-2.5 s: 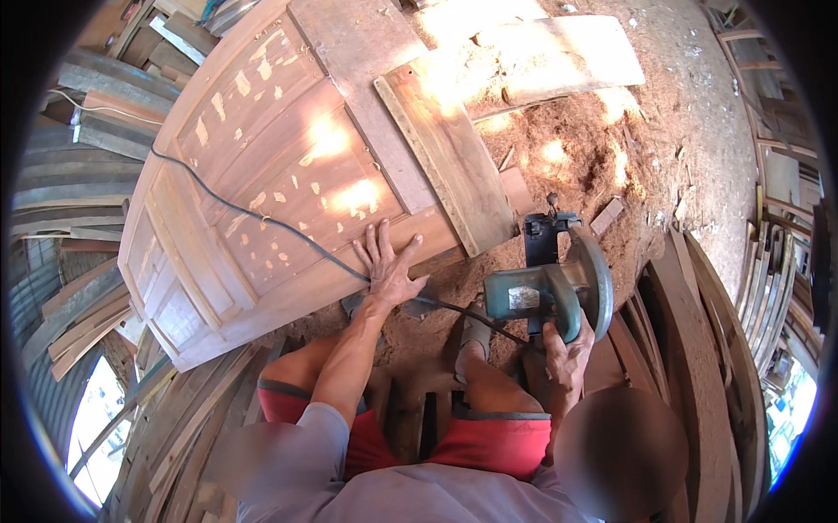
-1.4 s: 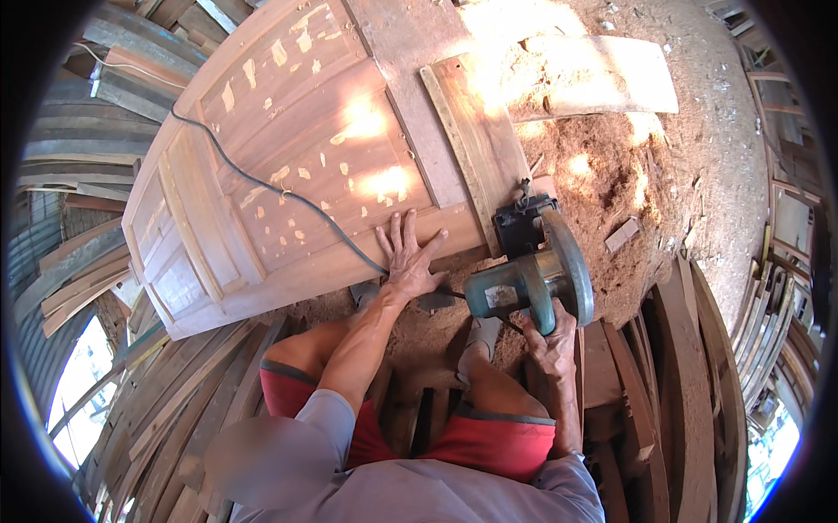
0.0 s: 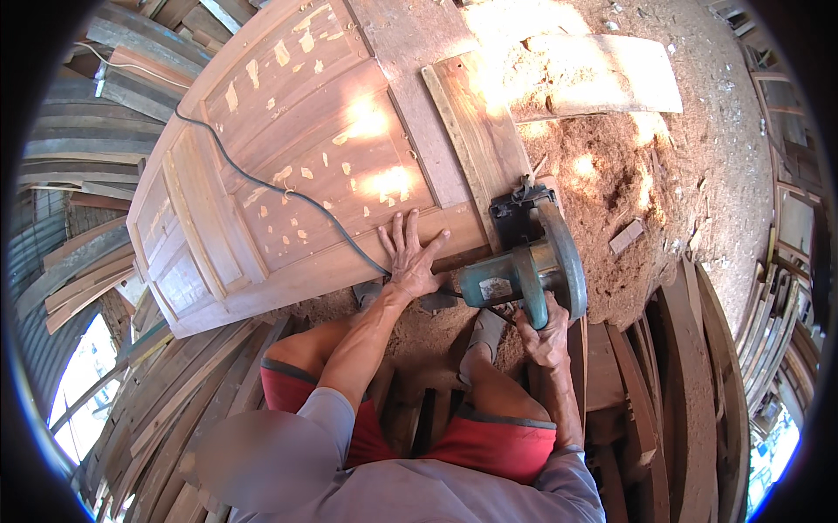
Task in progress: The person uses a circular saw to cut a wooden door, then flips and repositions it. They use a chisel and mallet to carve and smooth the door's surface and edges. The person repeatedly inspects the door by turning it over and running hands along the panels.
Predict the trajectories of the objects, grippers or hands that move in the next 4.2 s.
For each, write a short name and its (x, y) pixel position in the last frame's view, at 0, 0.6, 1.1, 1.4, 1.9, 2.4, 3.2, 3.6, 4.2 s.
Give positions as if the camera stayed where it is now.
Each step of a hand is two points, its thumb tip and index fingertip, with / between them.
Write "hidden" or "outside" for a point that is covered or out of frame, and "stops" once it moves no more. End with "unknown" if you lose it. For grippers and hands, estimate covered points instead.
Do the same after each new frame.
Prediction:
teal circular saw: (529, 264) (528, 260) (524, 251) (525, 249) (521, 239) (520, 230) (516, 216) (514, 211) (513, 202)
right hand: (525, 315)/(529, 310) (523, 312)/(527, 308) (518, 302)/(524, 295) (519, 301)/(524, 294) (517, 295)/(522, 289) (515, 285)/(522, 281) (512, 271)/(515, 262) (512, 266)/(514, 256) (503, 255)/(505, 236)

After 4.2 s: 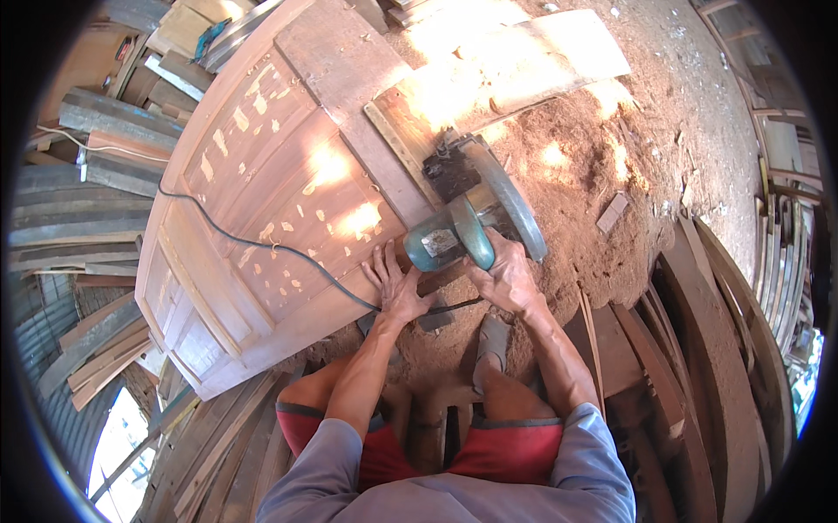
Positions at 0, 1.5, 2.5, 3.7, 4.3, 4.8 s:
teal circular saw: (474, 212) (580, 279) (589, 341) (763, 279) (781, 260) (798, 184)
wooden saw guide board: (412, 133) (348, 143) (313, 131) stops
black power cord: (295, 252) (295, 252) (304, 322) (271, 248) (342, 174) (401, 87)
left hand: (432, 298)/(422, 261) (368, 263)/(355, 228) (352, 382)/(356, 351) (173, 192)/(186, 174) (247, 92)/(266, 83) (302, 32)/(325, 32)
right hand: (475, 264)/(474, 246) (565, 315)/(571, 305) (554, 400)/(570, 378) (767, 310)/(756, 277) (784, 281)/(772, 253) (808, 208)/(801, 189)

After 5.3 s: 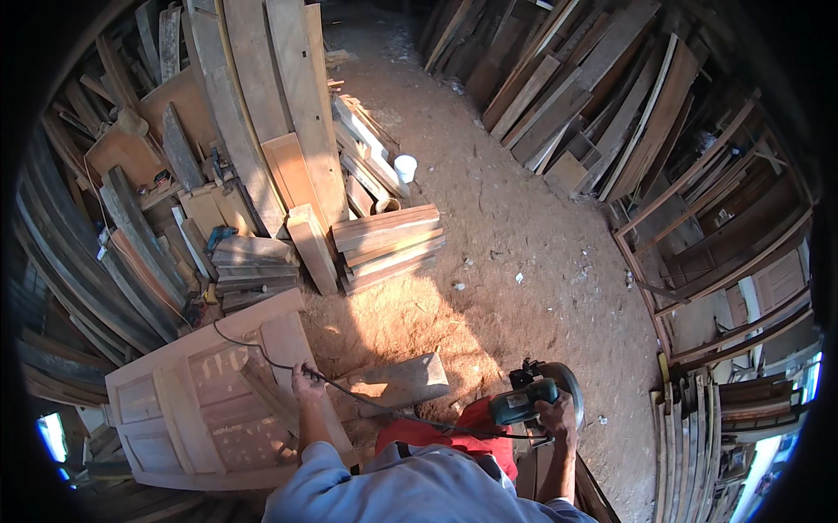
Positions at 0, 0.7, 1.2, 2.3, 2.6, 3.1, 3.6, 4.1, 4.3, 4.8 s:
teal circular saw: (538, 396) (518, 334) (549, 309) (494, 243) (476, 254) (474, 271) (480, 272) (462, 277) (454, 280) (434, 271)
black power cord: (334, 384) (361, 388) (386, 342) (275, 323) stops
left hand: (295, 362)/(302, 365) (326, 378)/(325, 376) (348, 332)/(342, 328) (330, 290)/(309, 296) (301, 333)/(287, 341) (269, 357)/(259, 371) (251, 354)/(245, 365) (255, 356)/(250, 364) (252, 358)/(249, 366) (282, 342)/(273, 352)
right hand: (539, 406)/(539, 396) (518, 337)/(519, 332) (549, 312)/(548, 305) (487, 239)/(486, 235) (466, 256)/(473, 251) (464, 274)/(467, 271) (466, 283)/(470, 279) (444, 288)/(448, 284) (440, 296)/(442, 289) (416, 274)/(416, 276)

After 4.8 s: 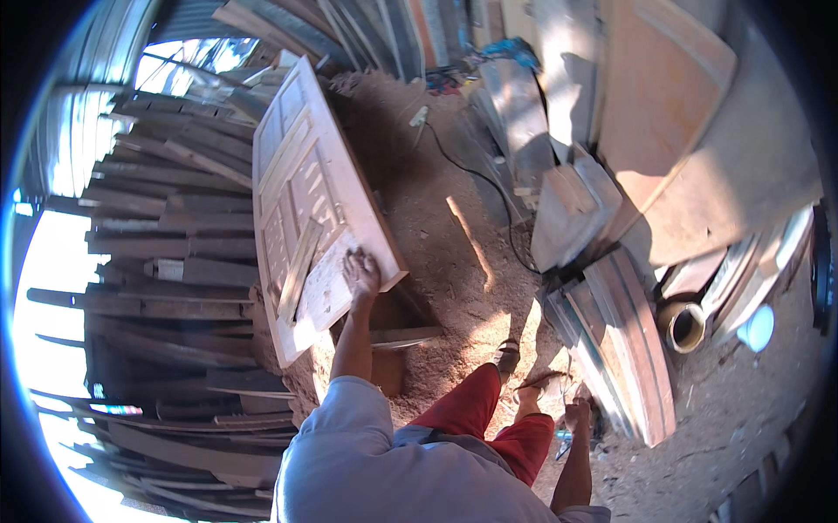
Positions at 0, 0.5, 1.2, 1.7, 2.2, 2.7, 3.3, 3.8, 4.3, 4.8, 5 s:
wooden saw guide board: (300, 269) (300, 269) (300, 269) (300, 269) (301, 271) (229, 220) (365, 89) (505, 83) (539, 140) (567, 139) (539, 125)
left hand: (364, 258)/(351, 249) (390, 262)/(372, 252) (408, 264)/(384, 248) (322, 305)/(295, 305) (311, 285)/(304, 284) (246, 244)/(255, 241) (356, 195)/(341, 185) (367, 234)/(357, 223) (362, 238)/(352, 226) (369, 237)/(358, 226) (370, 238)/(359, 227)
right hand: (568, 406)/(569, 402) (579, 302)/(585, 291) (385, 197)/(405, 184) (379, 192)/(400, 184) (384, 201)/(403, 193) (335, 221)/(336, 193) (395, 108)/(401, 103) (550, 125)/(533, 125) (566, 193)/(557, 184) (602, 196)/(589, 190) (521, 164)/(512, 173)

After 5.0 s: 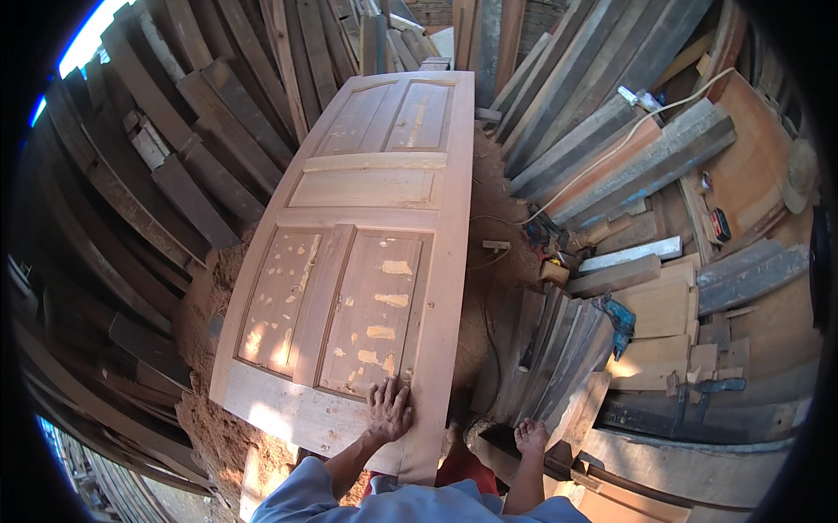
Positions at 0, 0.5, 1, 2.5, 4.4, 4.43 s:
paneled wooden door: (360, 222) (360, 222) (360, 222) (367, 214) (371, 227) (372, 236)
left hand: (409, 410)/(405, 387) (420, 398)/(406, 376) (415, 392)/(399, 374) (406, 417)/(388, 397) (401, 367)/(378, 366) (398, 347)/(374, 348)
right hand: (544, 421)/(532, 418) (468, 289)/(475, 304) (467, 287)/(472, 303) (476, 267)/(475, 277) (472, 203)/(473, 217) (471, 204)/(472, 218)

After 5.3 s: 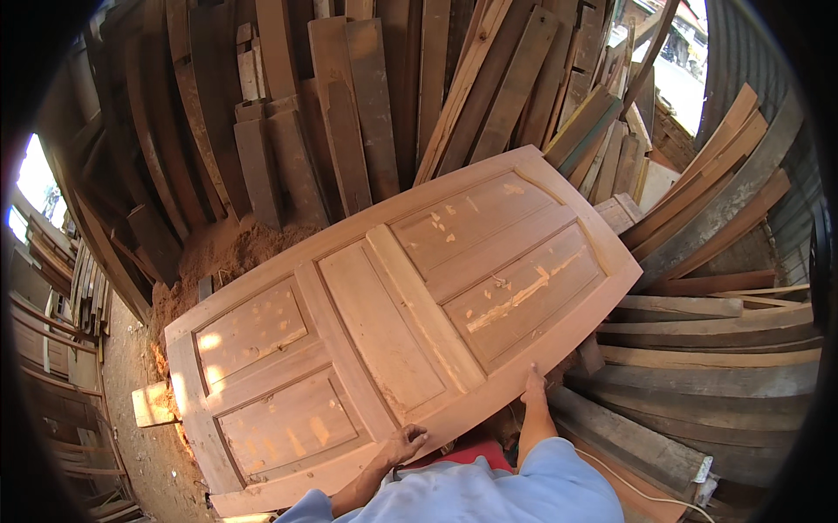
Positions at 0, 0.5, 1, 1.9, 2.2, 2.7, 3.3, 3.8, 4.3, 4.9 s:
paneled wooden door: (380, 327) (371, 334) (374, 333) (374, 353) (371, 359) (378, 358) (385, 364) (375, 371) (379, 385) (388, 389)
left hand: (424, 437)/(425, 435) (367, 481)/(386, 490) (341, 479)/(353, 462) (330, 494)/(336, 484) (323, 489)/(325, 480) (329, 498)/(330, 488) (322, 516)/(327, 493) (313, 515)/(305, 498) outside/(306, 506) outside/(309, 515)
right hand: (531, 363)/(537, 379) (557, 348)/(550, 357) (558, 351)/(550, 355) (560, 390)/(550, 395) (555, 399)/(558, 384) (575, 376)/(571, 371) (595, 369)/(582, 364) (593, 363)/(579, 359) (600, 365)/(586, 360) (609, 354)/(591, 349)

